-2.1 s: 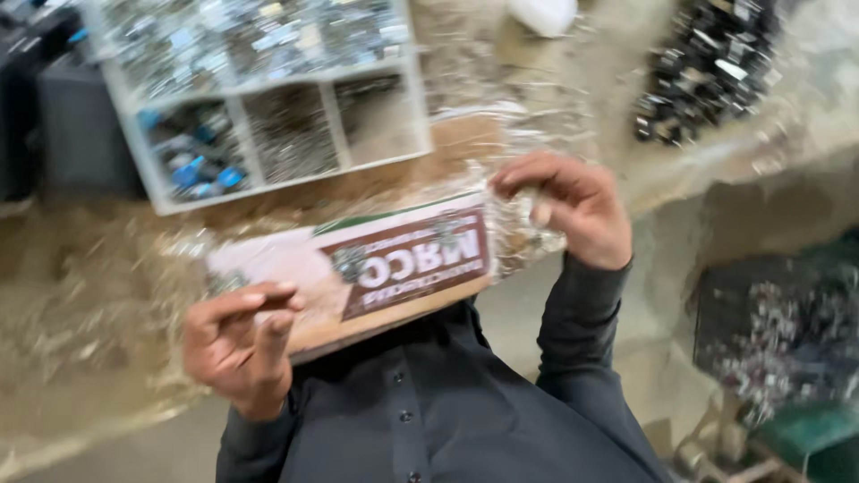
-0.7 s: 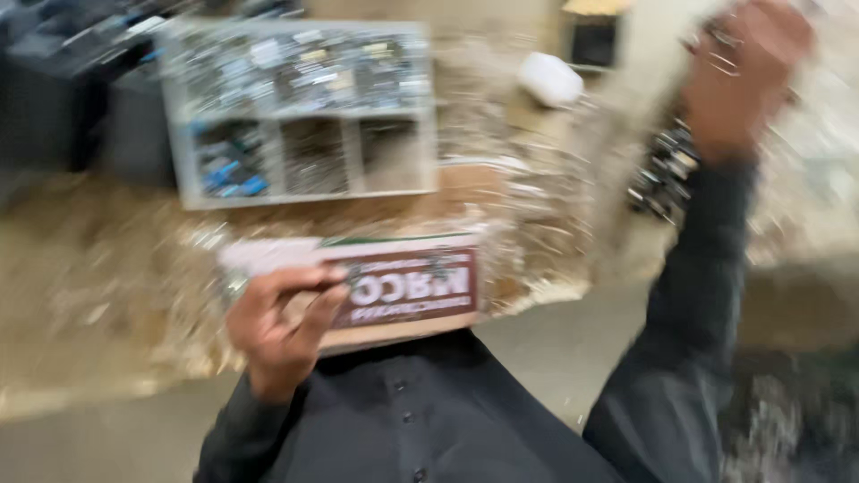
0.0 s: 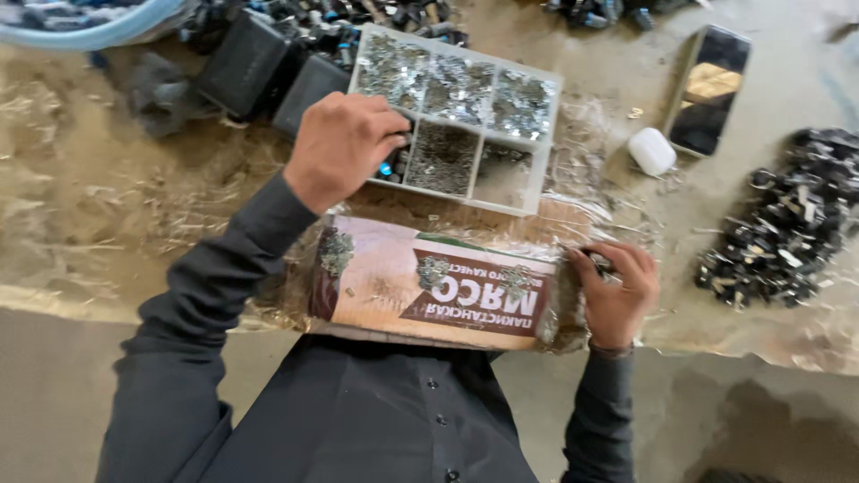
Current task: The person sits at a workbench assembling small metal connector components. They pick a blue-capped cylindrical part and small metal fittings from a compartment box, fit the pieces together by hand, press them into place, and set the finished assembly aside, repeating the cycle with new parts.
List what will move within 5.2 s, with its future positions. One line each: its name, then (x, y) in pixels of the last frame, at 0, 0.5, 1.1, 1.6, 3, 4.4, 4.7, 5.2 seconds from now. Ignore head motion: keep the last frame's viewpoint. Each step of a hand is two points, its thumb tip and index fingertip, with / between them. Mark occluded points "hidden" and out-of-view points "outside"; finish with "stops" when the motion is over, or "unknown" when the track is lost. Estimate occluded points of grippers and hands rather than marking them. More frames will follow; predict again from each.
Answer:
small set of black-headed keys: (600, 264) (594, 244) stops
left hand: (402, 140)/(400, 128) (388, 132)/(397, 121) (420, 193)/(427, 147) (420, 159)/(426, 115) (406, 120)/(403, 77) (410, 114)/(410, 81) (399, 121)/(413, 86) (409, 114)/(402, 76)
right hand: (575, 250)/(591, 243) (475, 211)/(479, 199) (428, 179)/(439, 158) (448, 124)/(454, 121) (428, 108)/(430, 91) (434, 116)/(440, 85) (435, 117)/(441, 80) (432, 102)/(435, 88)

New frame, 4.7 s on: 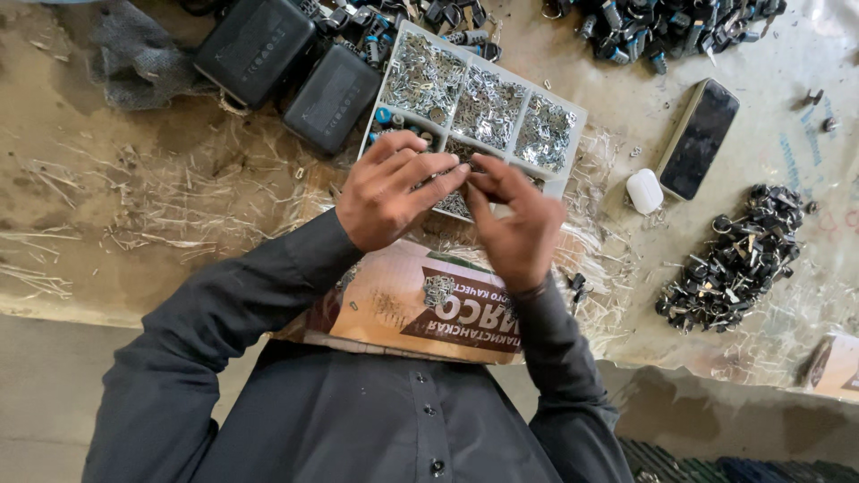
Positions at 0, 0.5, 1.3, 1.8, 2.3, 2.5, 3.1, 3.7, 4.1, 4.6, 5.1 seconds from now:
left hand: (435, 192)/(458, 166) (450, 192)/(453, 162) (453, 188)/(456, 155) (448, 186)/(457, 155) (451, 187)/(458, 155) (449, 191)/(458, 158) (453, 196)/(461, 164) (455, 202)/(459, 167) stops
right hand: (468, 187)/(481, 152) (467, 171)/(473, 159) (473, 174)/(471, 170) (463, 173)/(466, 170) (471, 176)/(472, 172) (473, 173)/(474, 174) (472, 182)/(473, 177) (479, 174)/(485, 169) (476, 173)/(482, 169) (473, 185)/(472, 179) (484, 173)/(496, 162)

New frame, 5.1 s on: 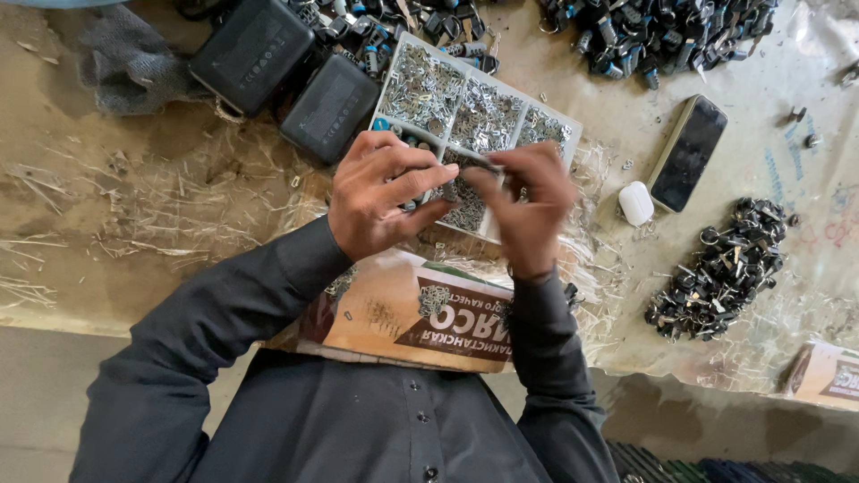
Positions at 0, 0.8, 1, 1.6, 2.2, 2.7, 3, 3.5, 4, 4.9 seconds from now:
blue-capped metal lock cylinder: (448, 189) (449, 194) (451, 195) (449, 196) (449, 196) (432, 344) (470, 408) (395, 355) (466, 393) (469, 390)
left hand: (447, 203)/(452, 169) (447, 206)/(453, 174) (446, 204)/(453, 173) (448, 207)/(451, 175) (451, 210)/(449, 178) (429, 331)/(435, 326) (459, 408)/(478, 393) (408, 373)/(390, 336) (461, 407)/(473, 379) (458, 406)/(472, 375)
right hand: (476, 174)/(488, 164) (468, 196)/(466, 189) (466, 196)/(465, 187) (466, 199)/(466, 196) (498, 191)/(505, 182) (460, 401)/(478, 353) (458, 417)/(467, 386) (482, 385)/(510, 372) (453, 391)/(473, 387) (471, 382)/(483, 389)

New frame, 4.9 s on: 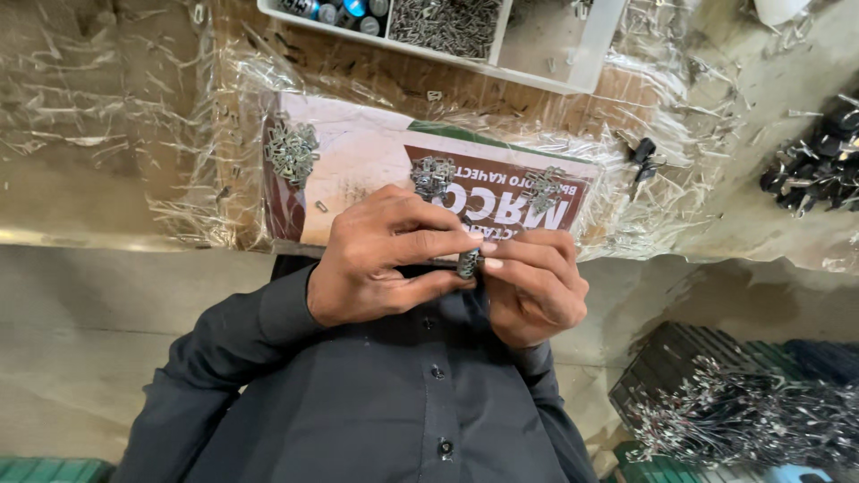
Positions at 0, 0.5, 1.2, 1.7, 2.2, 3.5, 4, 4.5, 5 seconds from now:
blue-capped metal lock cylinder: (468, 260) (442, 262) (279, 231) (357, 253) (362, 261) (290, 228) (300, 243) (378, 273) (404, 264)
left hand: (457, 282)/(469, 240) (437, 280)/(446, 243) (296, 250)/(257, 208) (367, 274)/(344, 231) (369, 282)/(359, 242) (299, 240)/(262, 204) (314, 261)/(278, 222) (381, 292)/(367, 249) (400, 275)/(404, 241)
right hand: (480, 253)/(492, 259) (468, 255)/(477, 238) (372, 270)/(355, 269) (424, 253)/(432, 240) (405, 248)/(415, 226) (364, 258)/(365, 238) (370, 256)/(352, 235) (408, 269)/(423, 266) (429, 266)/(421, 262)

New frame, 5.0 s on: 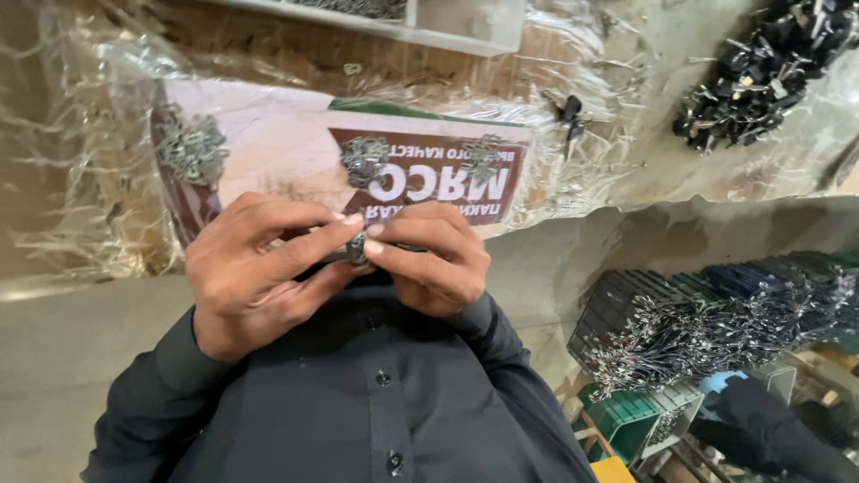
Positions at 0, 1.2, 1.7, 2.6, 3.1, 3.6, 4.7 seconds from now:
blue-capped metal lock cylinder: (357, 247) (370, 237) (399, 247) (419, 263) (412, 259) (406, 249) (395, 225)
left hand: (354, 260)/(353, 221) (376, 264)/(364, 210) (401, 267)/(398, 220) (417, 285)/(418, 240) (406, 277)/(405, 235) (398, 266)/(404, 229) (383, 243)/(388, 200)
right hand: (383, 246)/(376, 241) (422, 235)/(486, 182) (444, 241)/(440, 235) (466, 246)/(472, 238) (453, 258)/(457, 251) (421, 259)/(428, 237) (403, 257)/(410, 244)

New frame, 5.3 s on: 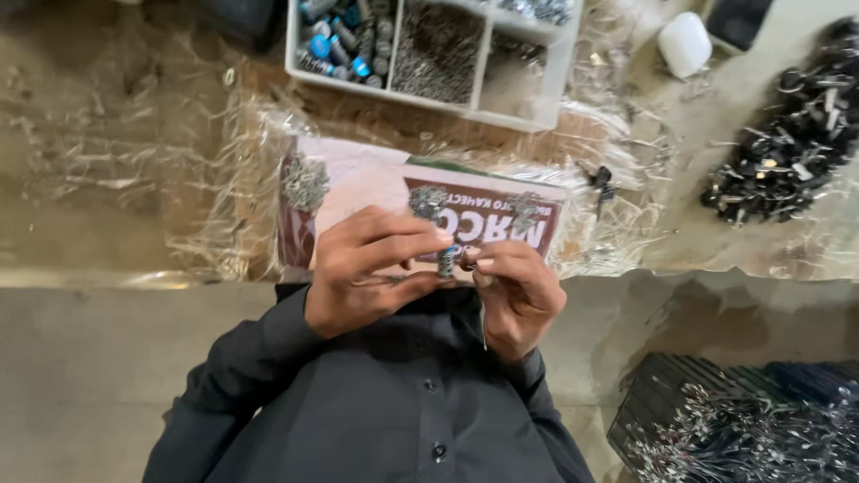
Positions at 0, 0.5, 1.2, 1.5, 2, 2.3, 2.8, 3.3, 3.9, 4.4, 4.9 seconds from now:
blue-capped metal lock cylinder: (446, 260) (441, 262) (381, 235) (396, 250) (429, 264) (439, 262) (436, 257) (411, 221) (372, 144) (379, 104) (377, 117)
left hand: (436, 277)/(437, 238) (432, 278)/(442, 244) (382, 250)/(370, 209) (394, 262)/(387, 226) (424, 283)/(427, 244) (429, 284)/(434, 243) (431, 280)/(429, 235) (404, 240)/(403, 196) (383, 171)/(359, 107) (378, 130)/(357, 68) (375, 146)/(358, 88)
right hand: (481, 263)/(487, 260) (449, 274)/(458, 265) (439, 284)/(458, 260) (413, 286)/(448, 233) (467, 298)/(471, 289) (471, 288)/(483, 278) (464, 264)/(478, 251) (466, 218)/(486, 195) (442, 9)/(455, 9) (424, 124)/(417, 102) (404, 144)/(400, 123)

